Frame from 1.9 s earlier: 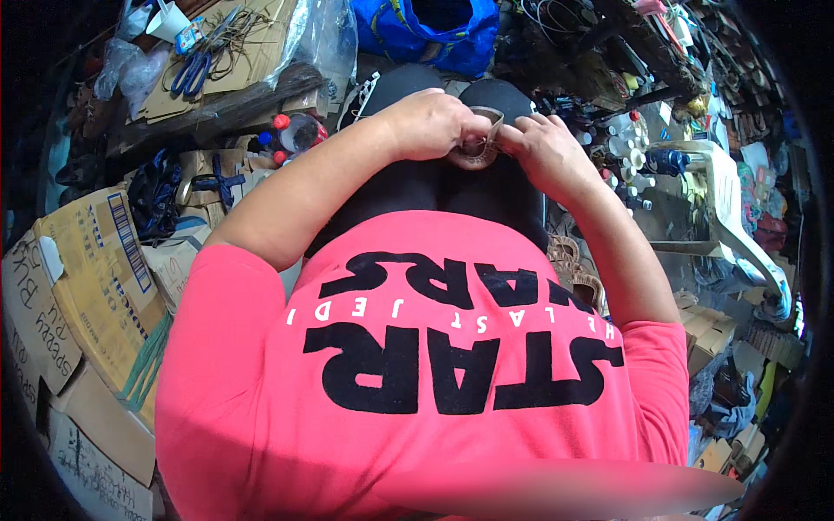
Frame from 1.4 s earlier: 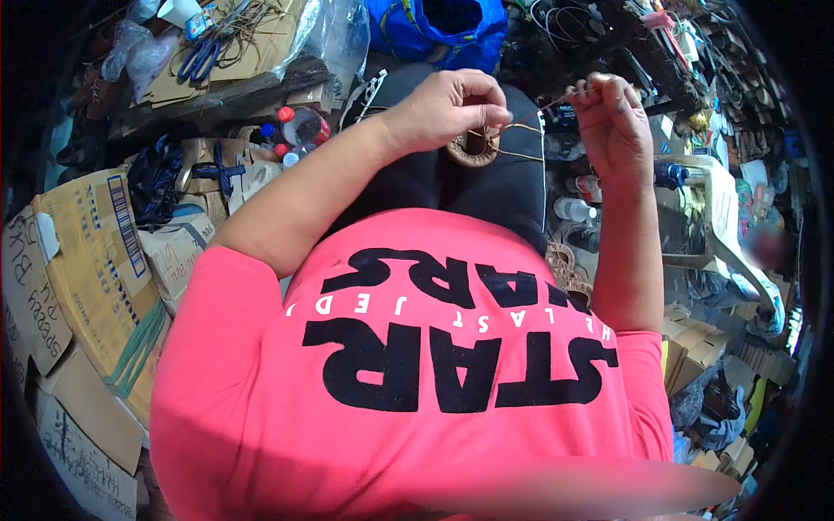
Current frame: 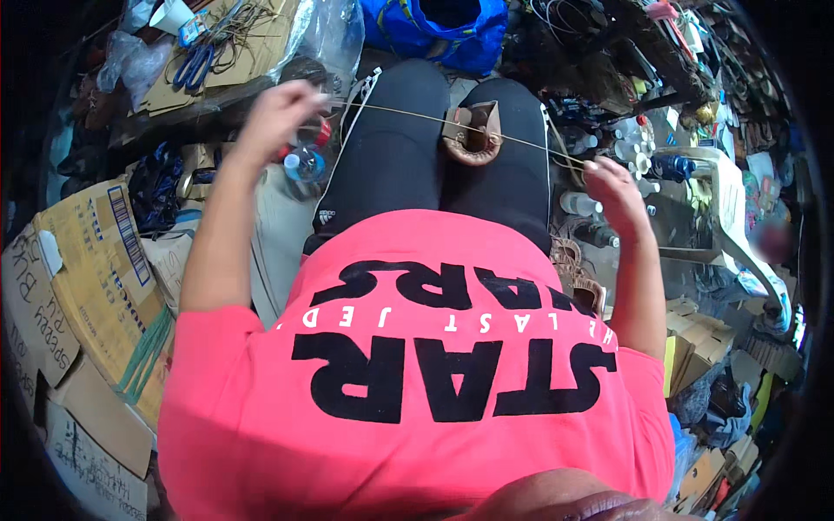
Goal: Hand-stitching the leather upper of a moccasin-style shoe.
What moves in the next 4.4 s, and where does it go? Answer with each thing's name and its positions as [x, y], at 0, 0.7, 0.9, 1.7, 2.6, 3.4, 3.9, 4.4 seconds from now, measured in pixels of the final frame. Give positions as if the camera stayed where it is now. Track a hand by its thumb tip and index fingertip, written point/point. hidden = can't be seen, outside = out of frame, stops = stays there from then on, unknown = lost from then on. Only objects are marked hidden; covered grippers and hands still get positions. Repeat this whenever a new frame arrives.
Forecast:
tan stitching thread: [502, 137] [510, 140] [509, 144] [490, 143] [508, 148] [445, 117] stops
left hand: [325, 96]/[320, 110] [492, 139]/[494, 133] [496, 138]/[499, 138] [484, 140]/[500, 136] [427, 62]/[416, 94] [249, 74]/[246, 66] [202, 33]/[179, 51] [181, 46]/[181, 39]
right hand: [589, 164]/[586, 178] [531, 138]/[525, 129] [524, 147]/[519, 138] [515, 147]/[507, 142] [582, 116]/[579, 144] [498, 135]/[501, 128] [502, 127]/[499, 121] [498, 127]/[494, 123]

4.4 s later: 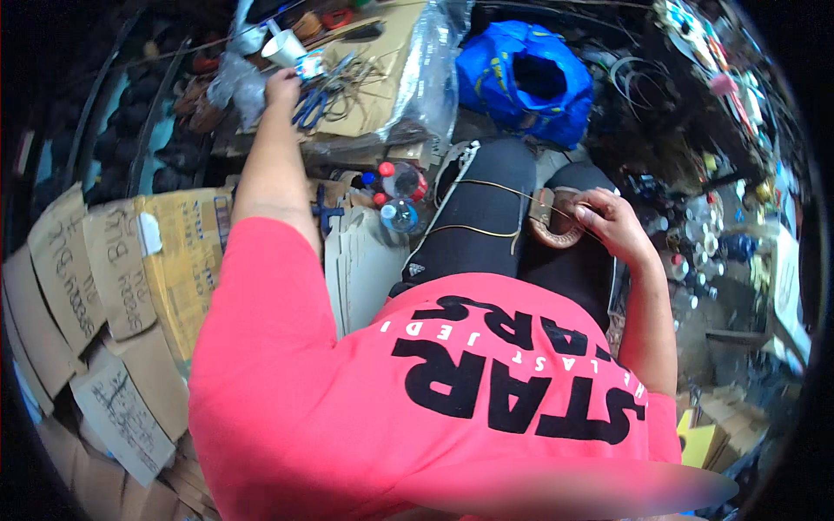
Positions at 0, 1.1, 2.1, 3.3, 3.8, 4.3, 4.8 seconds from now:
tan stitching thread: [534, 199] [541, 198] [566, 212] [493, 174] [513, 200] [525, 216] [589, 237]
left hand: [305, 74]/[305, 67] [357, 132]/[346, 106] [538, 242]/[550, 228] [87, 186]/[89, 142] unknown
right hand: [581, 213]/[579, 207] [645, 242]/[642, 223] [577, 233]/[588, 223] [582, 211]/[586, 215] [576, 206]/[577, 209] [649, 241]/[650, 236] [589, 251]/[600, 254]

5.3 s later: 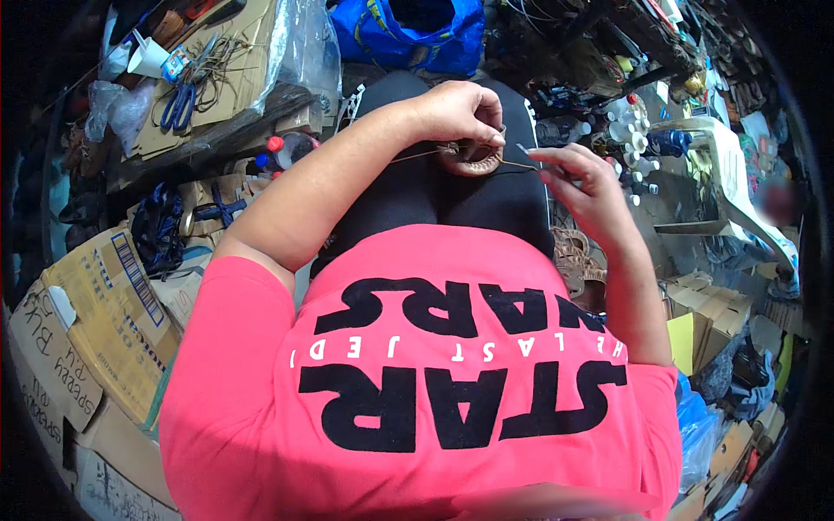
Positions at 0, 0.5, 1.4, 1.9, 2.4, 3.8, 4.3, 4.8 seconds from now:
tan stitching thread: [511, 163] [475, 148] [477, 149] [480, 148] [481, 147] [485, 145] stops
left hand: [498, 143]/[491, 126] [494, 141]/[501, 139] [493, 142]/[506, 142] [492, 143]/[507, 138] [492, 142]/[506, 138] [453, 135]/[470, 132] [452, 136]/[470, 134] [466, 138]/[480, 138]
right hand: [543, 174]/[537, 161] [529, 164]/[519, 156] [520, 163]/[511, 151] [526, 159]/[512, 148] [524, 164]/[514, 152] [527, 161]/[507, 149] [528, 161]/[507, 150] [518, 158]/[501, 145]

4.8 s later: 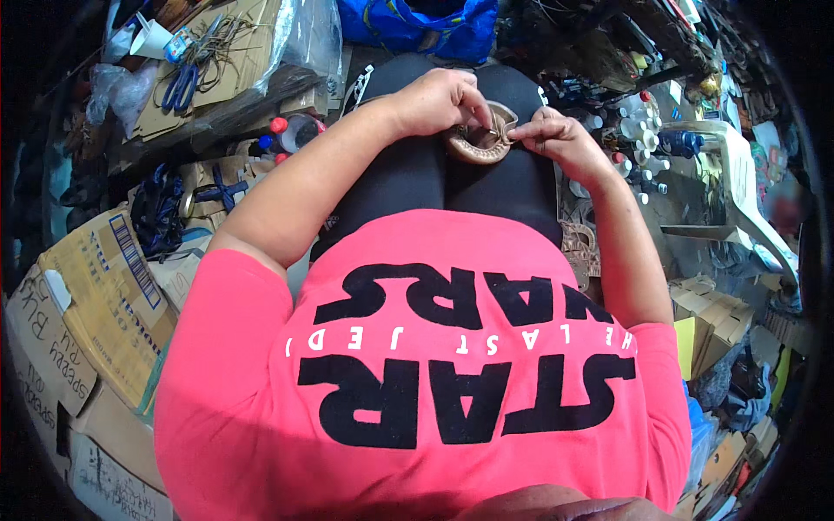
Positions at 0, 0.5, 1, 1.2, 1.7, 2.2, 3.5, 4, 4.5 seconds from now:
tan stitching thread: [498, 132] [494, 129] [501, 131] [509, 139] [534, 138] [492, 135] [488, 130] [500, 133] [517, 136]
left hand: [474, 124]/[488, 124] [467, 128]/[479, 119] [486, 131]/[489, 123] [468, 121]/[468, 116] [497, 133]/[494, 126] [453, 124]/[458, 122] [374, 111]/[389, 72] [373, 84]/[379, 68] [499, 134]/[499, 121]
right hand: [527, 147]/[510, 133] [515, 152]/[509, 132] [510, 143]/[515, 141] [530, 151]/[533, 145] [567, 131]/[572, 130] [535, 148]/[527, 143] [571, 169]/[569, 142] [586, 156]/[576, 147] [537, 137]/[527, 130]

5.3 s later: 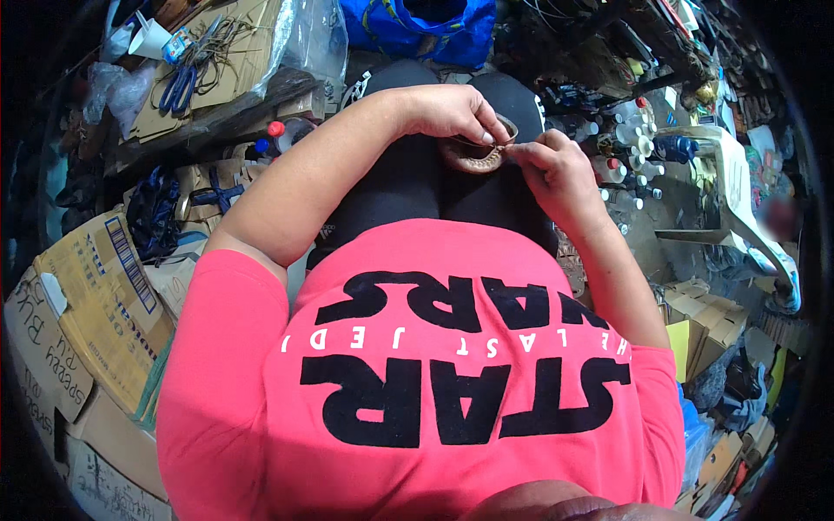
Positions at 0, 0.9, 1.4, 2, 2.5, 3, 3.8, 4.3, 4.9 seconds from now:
brown leather moccasin shoe: [476, 148] [475, 138] [475, 138] [482, 137] [493, 143] [506, 136] [492, 139] [483, 151] [485, 144]
tan stitching thread: [502, 147] [485, 134] [496, 139] [488, 128] [410, 81] [410, 81] [410, 81] [409, 69] [535, 155]
left hand: [487, 148]/[502, 145] [392, 92]/[394, 80] [389, 41]/[382, 79] [449, 159]/[463, 141] [466, 174]/[469, 150] [495, 177]/[492, 150] [475, 177]/[482, 157] [518, 136]/[516, 127] [519, 132]/[521, 131]
right hand: [530, 165]/[515, 152] [540, 134]/[542, 132] [598, 130]/[595, 160] [514, 128]/[509, 103] [500, 137]/[514, 139] [544, 149]/[547, 161] [515, 135]/[515, 141] [518, 153]/[530, 161] [549, 168]/[542, 152]

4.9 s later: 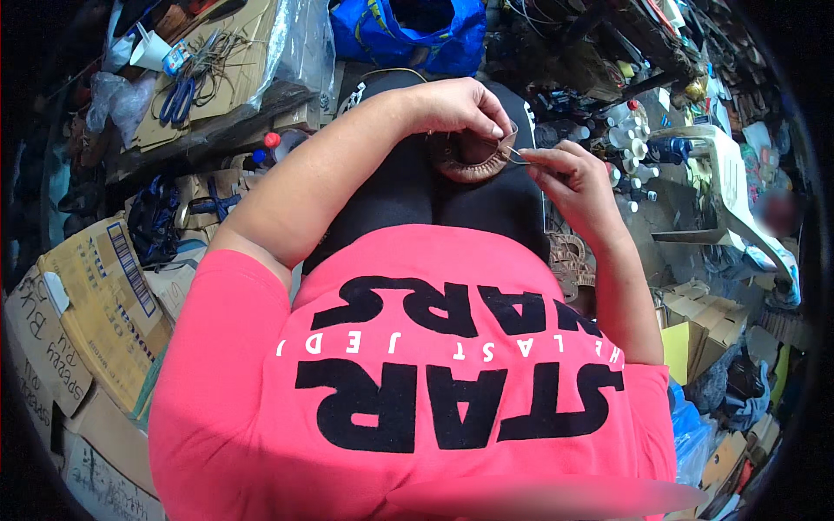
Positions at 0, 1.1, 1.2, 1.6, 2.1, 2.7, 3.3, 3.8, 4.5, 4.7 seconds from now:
tan stitching thread: [517, 159] [508, 151] [508, 152] [503, 150] [493, 147] [485, 142] [505, 159] [506, 159] [506, 149] [511, 153]
left hand: [504, 138]/[508, 137] [499, 143]/[506, 140] [496, 145]/[506, 142] [491, 145]/[502, 140] [484, 134]/[502, 128] [456, 143]/[466, 135] [466, 145]/[481, 140] [470, 147]/[485, 145] [469, 140]/[468, 132] [477, 145]/[478, 140]
right hand: [535, 172]/[527, 156] [531, 159]/[517, 145] [532, 159]/[515, 144] [522, 158]/[514, 147] [515, 159]/[510, 147] [528, 175]/[509, 153] [537, 166]/[509, 149] [523, 165]/[506, 149] [523, 153]/[528, 151] [529, 167]/[532, 165]

